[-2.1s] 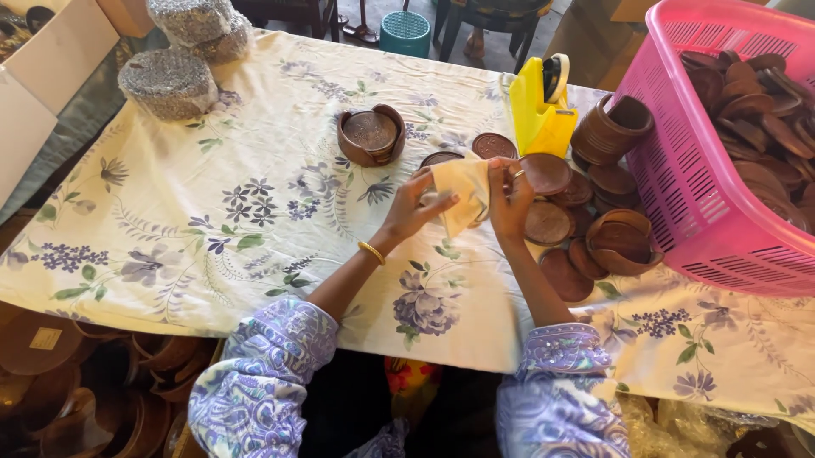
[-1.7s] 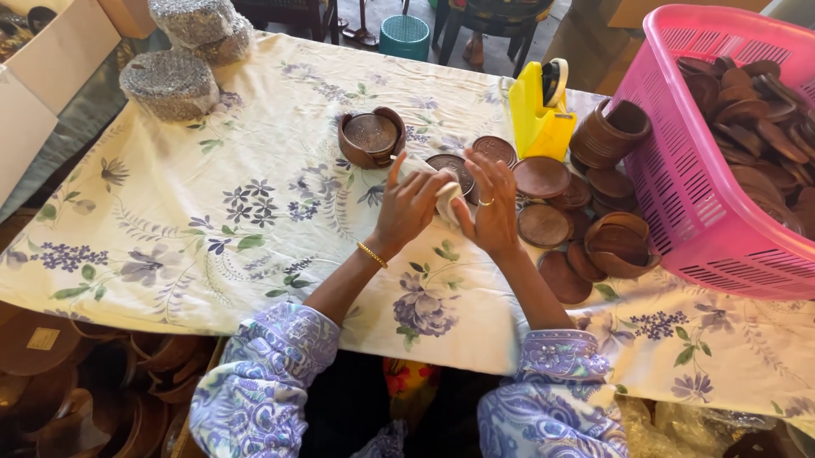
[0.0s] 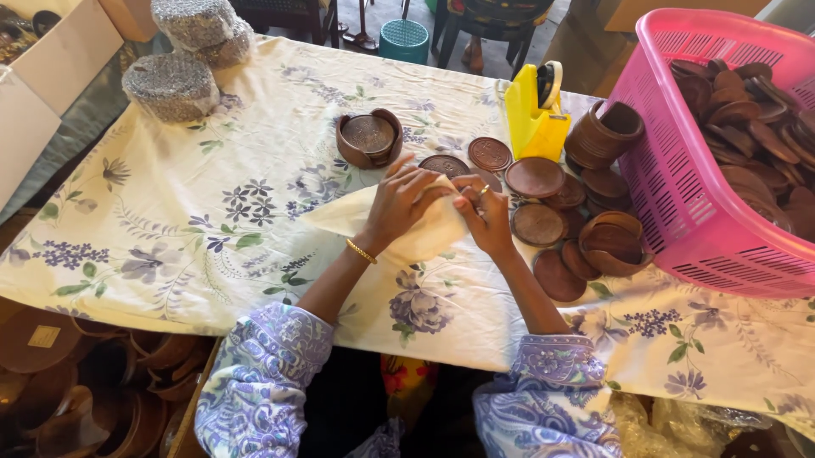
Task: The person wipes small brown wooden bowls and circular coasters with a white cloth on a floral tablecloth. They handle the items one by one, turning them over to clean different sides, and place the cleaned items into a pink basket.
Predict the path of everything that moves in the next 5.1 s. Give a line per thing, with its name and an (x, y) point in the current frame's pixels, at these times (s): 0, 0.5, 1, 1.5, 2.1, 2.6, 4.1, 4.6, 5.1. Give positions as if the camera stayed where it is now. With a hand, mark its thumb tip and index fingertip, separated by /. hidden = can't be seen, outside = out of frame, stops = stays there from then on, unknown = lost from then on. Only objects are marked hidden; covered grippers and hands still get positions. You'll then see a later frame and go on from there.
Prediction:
white cloth: (414, 226) (445, 195) (447, 164) (467, 180) (436, 183) (448, 173) (455, 186) (456, 188) (446, 181)
left hand: (447, 199)/(440, 180) (447, 206)/(437, 178) (433, 184)/(431, 172) (450, 203)/(448, 189) (429, 173)/(410, 147) (432, 183)/(430, 155) (440, 186)/(436, 178) (445, 197)/(435, 176) (468, 226)/(463, 210)
right hand: (452, 196)/(455, 188) (461, 192)/(486, 184) (478, 189)/(483, 180) (502, 172)/(501, 168) (466, 186)/(482, 156) (457, 193)/(469, 166) (461, 192)/(469, 175) (458, 191)/(475, 174) (451, 206)/(463, 185)

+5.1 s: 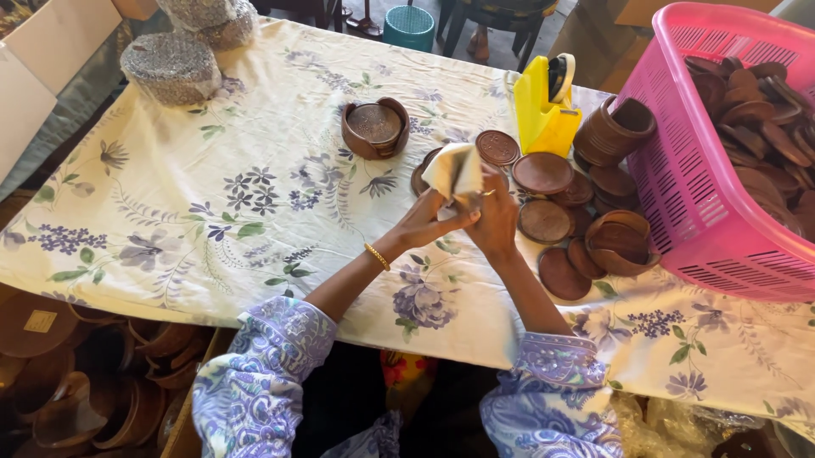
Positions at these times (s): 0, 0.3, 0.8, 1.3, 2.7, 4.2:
white cloth: (453, 172) (430, 159) (451, 180) (455, 186) (452, 167) (448, 170)
left hand: (475, 217)/(469, 202) (452, 185)/(456, 166) (453, 192)/(456, 180) (447, 197)/(446, 186) (422, 160)/(406, 152) (449, 178)/(444, 165)
right hand: (458, 197)/(470, 177) (431, 211)/(439, 183) (459, 184)/(484, 152) (461, 199)/(461, 179) (483, 169)/(493, 180) (453, 189)/(467, 163)

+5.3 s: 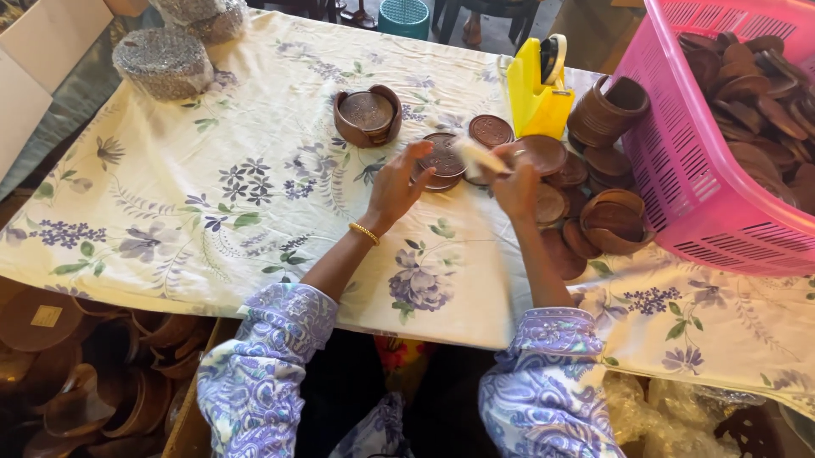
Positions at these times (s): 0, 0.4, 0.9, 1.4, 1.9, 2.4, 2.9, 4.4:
white cloth: (479, 158) (503, 145) (483, 154) (462, 163) (481, 156) (494, 146) (463, 164) (480, 164)
round brown wooden coaster: (442, 154) (459, 157) (464, 145) (457, 178) (472, 170) (480, 172) (463, 179) (468, 177)
left hand: (434, 171)/(430, 146) (467, 180)/(430, 136) (456, 174)/(433, 126) (457, 196)/(456, 187) (461, 196)/(462, 168) (465, 197)/(460, 159) (462, 197)/(463, 178) (469, 191)/(464, 178)
right hand: (478, 165)/(490, 157) (506, 163)/(521, 152) (486, 171)/(498, 153) (448, 192)/(451, 154) (470, 174)/(488, 133) (492, 165)/(491, 128) (469, 174)/(460, 145) (484, 166)/(482, 151)

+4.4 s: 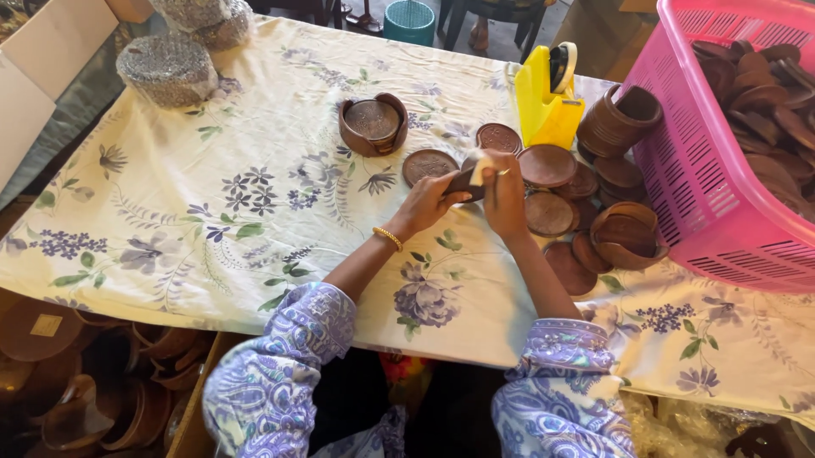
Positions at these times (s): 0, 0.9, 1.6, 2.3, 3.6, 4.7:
white cloth: (481, 168) (495, 169) (488, 171) (488, 167) (460, 172) (440, 183)
round brown wooden coaster: (465, 183) (473, 179) (466, 180) (467, 179) (453, 187) (450, 192)
left hand: (470, 195)/(465, 182) (473, 205)/(461, 196) (473, 206)/(463, 194) (469, 201)/(455, 195) (463, 200)/(458, 191) (459, 202)/(452, 195)
right hand: (485, 170)/(483, 155) (501, 162)/(498, 156) (493, 166)/(491, 155) (492, 166)/(489, 152) (469, 181)/(463, 160) (454, 187)/(448, 171)

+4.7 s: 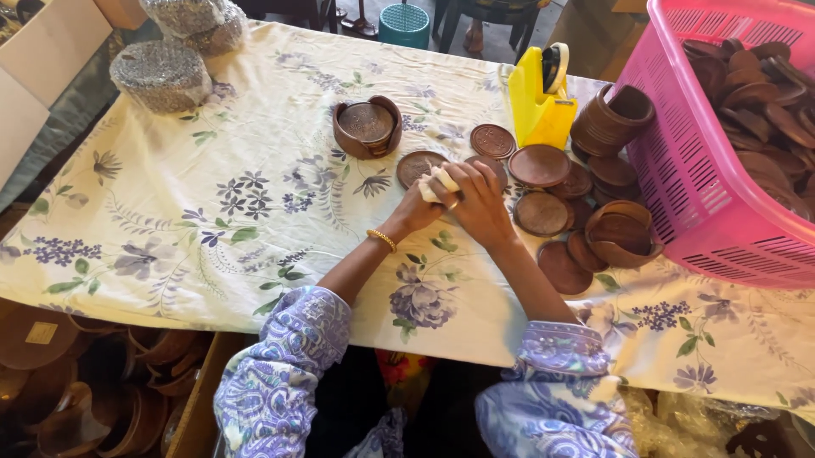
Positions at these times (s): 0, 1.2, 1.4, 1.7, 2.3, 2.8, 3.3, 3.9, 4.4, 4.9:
white cloth: (437, 183) (457, 172) (447, 173) (483, 170) (476, 170) (441, 176) (449, 174) (449, 173) (454, 163) (444, 169)
round brown wooden coaster: (447, 193) (447, 188) (445, 190) (458, 180) (455, 181) (448, 197) (447, 190) (448, 190) (451, 185) (448, 194)
left hand: (456, 203)/(449, 195) (456, 192)/(454, 179) (453, 195)/(450, 185) (462, 191)/(455, 184) (462, 199)/(454, 192) (453, 198)/(454, 193) (466, 210)/(454, 153) (460, 214)/(456, 144) (453, 206)/(454, 174) (448, 203)/(449, 194)
right hand: (451, 188)/(445, 171) (470, 177)/(463, 157) (460, 178)/(453, 155) (487, 168)/(489, 161) (480, 168)/(477, 153) (459, 179)/(451, 154) (468, 184)/(457, 160) (461, 182)/(452, 165) (466, 183)/(462, 146) (444, 192)/(438, 155)

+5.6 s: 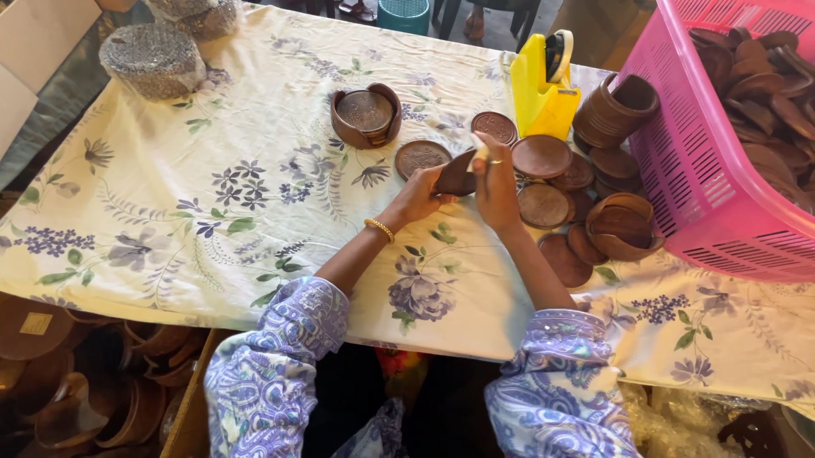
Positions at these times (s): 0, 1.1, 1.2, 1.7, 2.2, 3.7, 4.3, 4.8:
white cloth: (481, 154) (439, 175) (453, 165) (451, 173) (468, 169) (480, 170) (484, 183) (445, 189)
round brown wooden coaster: (458, 176) (449, 189) (447, 183) (443, 184) (445, 155) (463, 176) (466, 190) hidden
left hand: (456, 199)/(460, 175) (448, 189)/(448, 184) (453, 187)/(452, 183) (457, 188)/(452, 180) (456, 165)/(425, 122) (466, 201)/(466, 174) (463, 200)/(468, 187) (453, 207)/(461, 188)
right hand: (472, 162)/(473, 134) (449, 180)/(440, 161) (455, 174)/(450, 152) (461, 176)/(458, 157) (479, 166)/(471, 155) (465, 171)/(486, 136) (479, 174)/(478, 167) (443, 187)/(454, 153)

